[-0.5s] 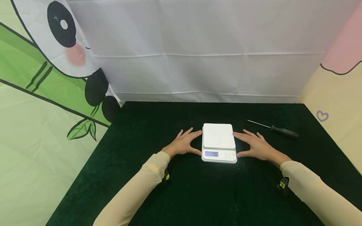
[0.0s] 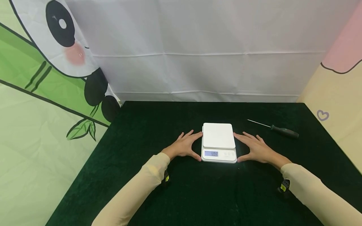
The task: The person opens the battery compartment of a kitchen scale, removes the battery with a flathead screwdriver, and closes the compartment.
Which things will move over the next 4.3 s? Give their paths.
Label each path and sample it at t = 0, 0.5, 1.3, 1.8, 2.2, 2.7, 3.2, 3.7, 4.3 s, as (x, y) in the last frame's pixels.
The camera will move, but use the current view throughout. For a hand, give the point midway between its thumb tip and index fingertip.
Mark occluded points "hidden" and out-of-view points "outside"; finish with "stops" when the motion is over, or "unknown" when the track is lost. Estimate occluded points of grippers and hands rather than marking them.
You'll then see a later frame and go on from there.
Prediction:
white kitchen scale: (219, 143) (219, 142) (220, 141) (220, 139) (222, 136) (223, 132) (224, 128) (224, 126) (223, 124)
right hand: (229, 146) (230, 147) (231, 145) (232, 141) (235, 137) (236, 133) (235, 131) (235, 127) (235, 124)

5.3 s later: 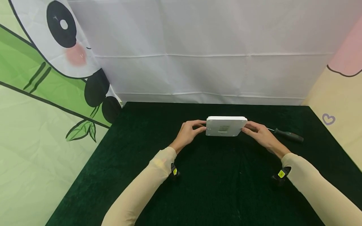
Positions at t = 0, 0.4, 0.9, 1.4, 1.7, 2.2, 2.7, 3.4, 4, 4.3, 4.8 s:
white kitchen scale: (226, 126) (226, 126) (224, 127) (224, 127) (223, 129) (222, 128) (222, 128) (225, 137) (228, 135) (225, 142) (219, 155)
white battery cover: hidden hidden (214, 127) (213, 127) (213, 128) (212, 127) (212, 127) (216, 135) (218, 132) (215, 138) (209, 150)
left hand: (201, 125) (201, 125) (202, 125) (202, 125) (201, 125) (200, 125) (199, 126) (204, 134) (206, 133) (203, 138) (195, 142)
right hand: (236, 125) (236, 126) (236, 126) (235, 126) (234, 127) (234, 126) (233, 131) (235, 142) (237, 139) (235, 145) (230, 161)

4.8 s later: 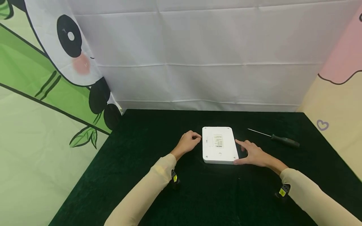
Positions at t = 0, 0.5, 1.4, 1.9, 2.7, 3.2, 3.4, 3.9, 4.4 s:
white battery cover: (210, 142) (210, 142) (211, 143) (211, 144) (211, 146) (212, 148) (213, 149) (214, 150) (216, 151)
left hand: (196, 137) (197, 129) (198, 129) (196, 131) (192, 134) (191, 137) (190, 139) (190, 142) (190, 144)
right hand: (230, 149) (227, 154) (228, 154) (230, 154) (234, 152) (236, 151) stops

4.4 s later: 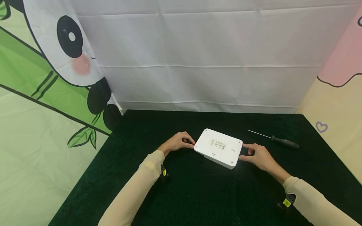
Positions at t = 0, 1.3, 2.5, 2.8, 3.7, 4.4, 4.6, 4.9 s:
left hand: (189, 145) (192, 146) (200, 144) stops
right hand: (236, 150) (235, 149) (218, 146) (215, 148) (215, 147) (215, 149) stops

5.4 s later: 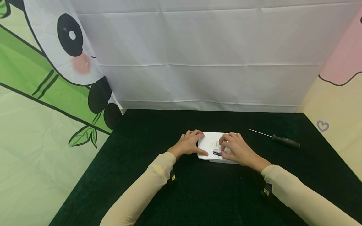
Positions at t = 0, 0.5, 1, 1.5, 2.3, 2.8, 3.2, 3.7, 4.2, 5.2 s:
white battery cover: (218, 149) (218, 148) (230, 147) (250, 145) (264, 151) (265, 151) (266, 154) stops
right hand: (217, 153) (218, 151) (229, 148) (249, 148) (263, 155) (263, 152) (271, 143) (273, 142) (273, 143) (269, 134)

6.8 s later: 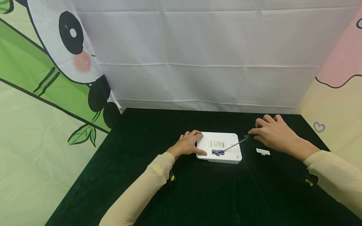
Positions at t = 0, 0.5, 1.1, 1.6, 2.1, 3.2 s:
black-handled screwdriver: (248, 137) (244, 136) (244, 137) (248, 139) (254, 148) (255, 153)
right hand: (246, 135) (243, 134) (242, 134) (246, 138) (251, 147) (251, 152)

